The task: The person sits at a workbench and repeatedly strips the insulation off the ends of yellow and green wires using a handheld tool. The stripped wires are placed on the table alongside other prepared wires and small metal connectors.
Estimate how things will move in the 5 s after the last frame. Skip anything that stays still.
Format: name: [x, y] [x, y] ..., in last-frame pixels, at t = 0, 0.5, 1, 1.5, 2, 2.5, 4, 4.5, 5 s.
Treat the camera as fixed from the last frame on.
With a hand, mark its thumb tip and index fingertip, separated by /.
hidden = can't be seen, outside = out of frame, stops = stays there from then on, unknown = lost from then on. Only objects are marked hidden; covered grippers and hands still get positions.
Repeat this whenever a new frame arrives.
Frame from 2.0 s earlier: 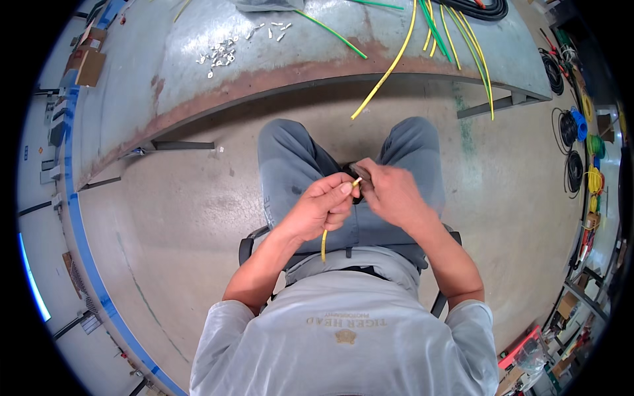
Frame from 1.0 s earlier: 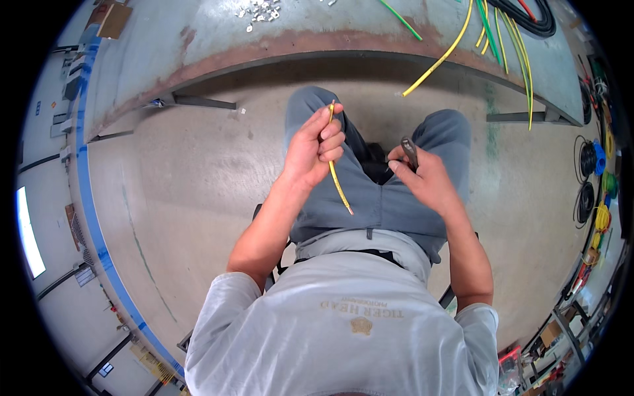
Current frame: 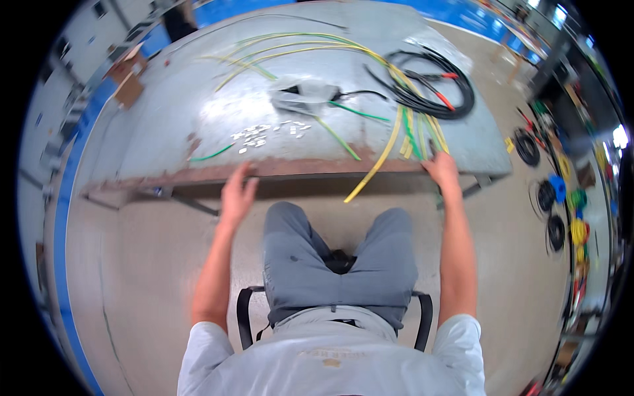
dark metal wire cutters: [434, 151] [396, 240] [371, 235] [353, 245] [349, 247] [348, 247] [355, 249] stops
short yellow-green wire: [413, 137] [328, 233] [311, 248] [321, 248] [321, 250] [322, 251] [328, 257] stops
left hand: [254, 181]/[247, 163] [362, 250]/[367, 233] [331, 230]/[337, 230] [339, 246]/[341, 240] [338, 249]/[339, 241] [339, 250]/[338, 241] [347, 260]/[347, 259] [345, 252]/[343, 253] [342, 251]/[344, 252]
right hand: [425, 163]/[433, 164] [382, 249]/[386, 250] [358, 233]/[351, 235] [347, 247]/[346, 221] [347, 248]/[343, 217] [347, 248]/[340, 222] [341, 240]/[350, 237] [342, 239]/[354, 237] [342, 243]/[354, 244]

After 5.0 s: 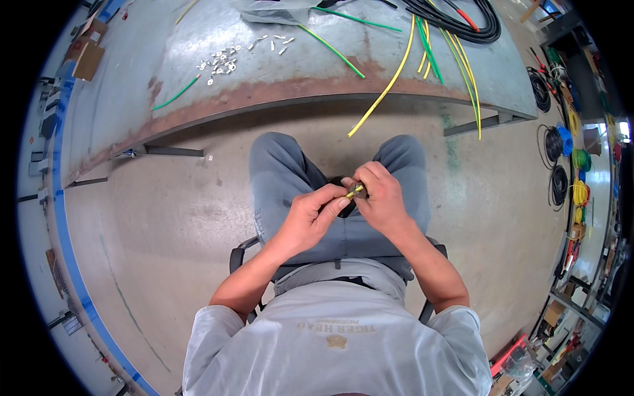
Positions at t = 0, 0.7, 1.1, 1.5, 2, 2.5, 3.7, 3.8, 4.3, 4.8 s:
dark metal wire cutters: [360, 190] [405, 167] [352, 212] [366, 194] [357, 195] [357, 181] [353, 191] [352, 194] [346, 190] [354, 193]
short yellow-green wire: [325, 212] [321, 218] [317, 187] [316, 178] [325, 203] [322, 204] [321, 207] [322, 209] [320, 210] [327, 211]
left hand: [346, 199]/[348, 198] [338, 193]/[344, 207] [296, 164]/[306, 160] [316, 180]/[318, 154] [333, 185]/[342, 184] [339, 192]/[344, 184] [341, 199]/[344, 189] [341, 202]/[343, 191] [342, 202]/[342, 194] [345, 204]/[345, 197]
right hand: [345, 185]/[359, 186] [389, 151]/[380, 168] [327, 226]/[336, 227] [344, 199]/[353, 212] [344, 197]/[339, 192] [350, 189]/[351, 175] [351, 194]/[341, 161] [349, 197]/[340, 164] [347, 194]/[344, 181] [348, 191]/[353, 184]

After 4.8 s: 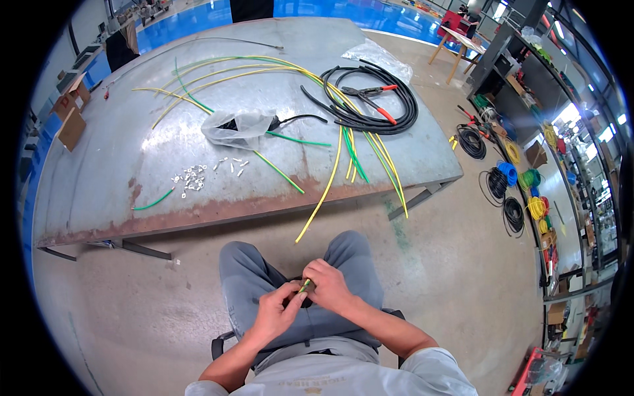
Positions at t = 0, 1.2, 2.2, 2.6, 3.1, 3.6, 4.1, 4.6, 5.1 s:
dark metal wire cutters: [309, 286] [315, 288] [308, 281] [312, 281] [313, 285] [312, 284] [314, 282] [312, 280] [331, 273]
short yellow-green wire: [288, 302] [291, 308] [277, 297] [285, 300] [286, 304] [273, 299] [280, 303] [272, 299] [278, 303]
left hand: [302, 295]/[302, 290] [301, 294]/[307, 303] [300, 287]/[297, 283] [304, 289]/[302, 290] [302, 288]/[309, 300] [300, 290]/[298, 292] [304, 283]/[307, 288] [303, 284]/[299, 282] [298, 287]/[302, 299]
right hand: [304, 286]/[307, 279] [300, 283]/[308, 278] [307, 284]/[312, 278] [309, 283]/[313, 280] [307, 289]/[305, 280] [307, 287]/[310, 283] [306, 286]/[305, 277] [306, 283]/[305, 275] [319, 270]/[315, 268]

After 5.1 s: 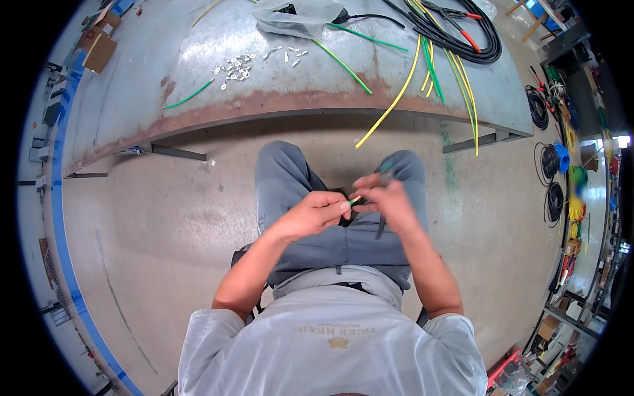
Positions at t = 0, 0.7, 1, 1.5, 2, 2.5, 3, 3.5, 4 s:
dark metal wire cutters: [383, 193] [383, 182] [370, 186] [385, 182] [384, 177] [386, 176] [383, 166] [370, 177] [365, 188]
short yellow-green wire: [320, 218] [324, 216] [324, 218] [216, 122] [187, 93] stops
short yellow-green wire: [433, 71] [433, 71] [433, 71] [433, 71] [433, 71] [435, 75] [445, 53] [346, 184] [333, 197]
left hand: [345, 202]/[345, 217] [347, 198]/[354, 208] [351, 204]/[359, 214] [241, 107]/[239, 99] [223, 75]/[220, 65] [417, 84]/[426, 79] [445, 48]/[455, 45] [366, 168]/[371, 168] [356, 193]/[359, 183]
right hand: [371, 187]/[367, 183] [370, 180]/[368, 175] [360, 191]/[358, 182] [373, 185]/[370, 181] [370, 173]/[362, 181] [373, 175]/[367, 178] [372, 164]/[367, 174] [367, 184]/[361, 163] [366, 199]/[363, 156]

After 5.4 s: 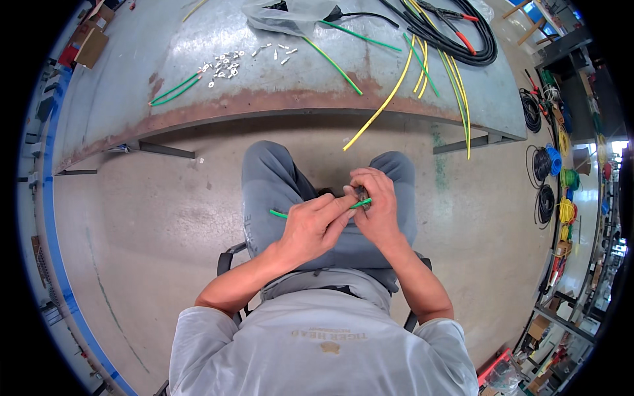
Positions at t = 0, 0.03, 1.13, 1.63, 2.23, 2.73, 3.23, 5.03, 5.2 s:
dark metal wire cutters: [363, 196] [363, 197] [354, 189] [353, 187] [356, 195] [358, 199] [388, 182] [361, 201] [371, 194]
short yellow-green wire: [321, 214] [321, 214] [321, 204] [307, 193] [313, 211] [312, 214] [321, 216] [315, 183] [310, 199]
left hand: [348, 213]/[354, 198] [348, 214]/[354, 198] [342, 192]/[336, 193] [334, 192]/[331, 195] [346, 198]/[346, 202] [341, 204]/[343, 215] [347, 203]/[354, 211] [320, 180]/[319, 156] [337, 194]/[339, 185]
right hand: [350, 189]/[356, 185] [349, 190]/[357, 187] [349, 194]/[361, 190] [345, 195]/[355, 190] [350, 201]/[352, 193] [354, 196]/[349, 203] [370, 181]/[375, 179] [345, 209]/[349, 213] [351, 195]/[346, 192]

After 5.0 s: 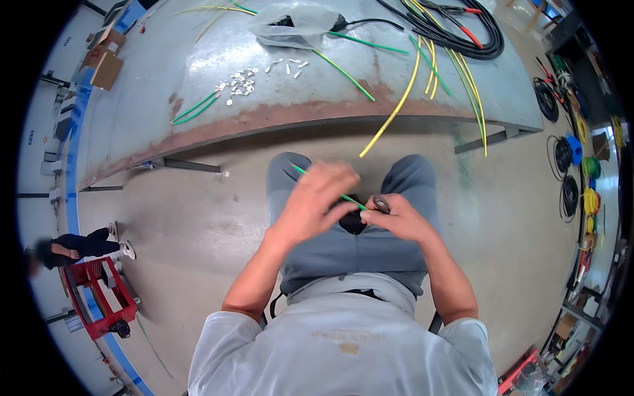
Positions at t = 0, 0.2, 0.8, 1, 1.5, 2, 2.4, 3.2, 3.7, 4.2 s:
dark metal wire cutters: [381, 206] [391, 199] [363, 196] [366, 198] [365, 197] [370, 201] [375, 206] [388, 209] [384, 193] [370, 197]
short yellow-green wire: [335, 190] [330, 207] [327, 205] [328, 209] [323, 212] [328, 216] [333, 220] [358, 236] [349, 223] [328, 210]
left hand: [340, 187]/[338, 164] [357, 201]/[359, 191] [353, 201]/[356, 192] [355, 202]/[355, 193] [353, 205]/[354, 196] [359, 212]/[361, 201] [363, 216]/[366, 205] [373, 215]/[379, 219] [371, 200]/[375, 208] [360, 199]/[356, 196]
right hand: [366, 215]/[370, 219] [371, 201]/[366, 198] [365, 200]/[359, 174] [366, 203]/[361, 168] [363, 204]/[358, 169] [370, 202]/[363, 182] [364, 202]/[359, 183] [375, 193]/[367, 181] [379, 198]/[376, 182] [373, 204]/[373, 191]

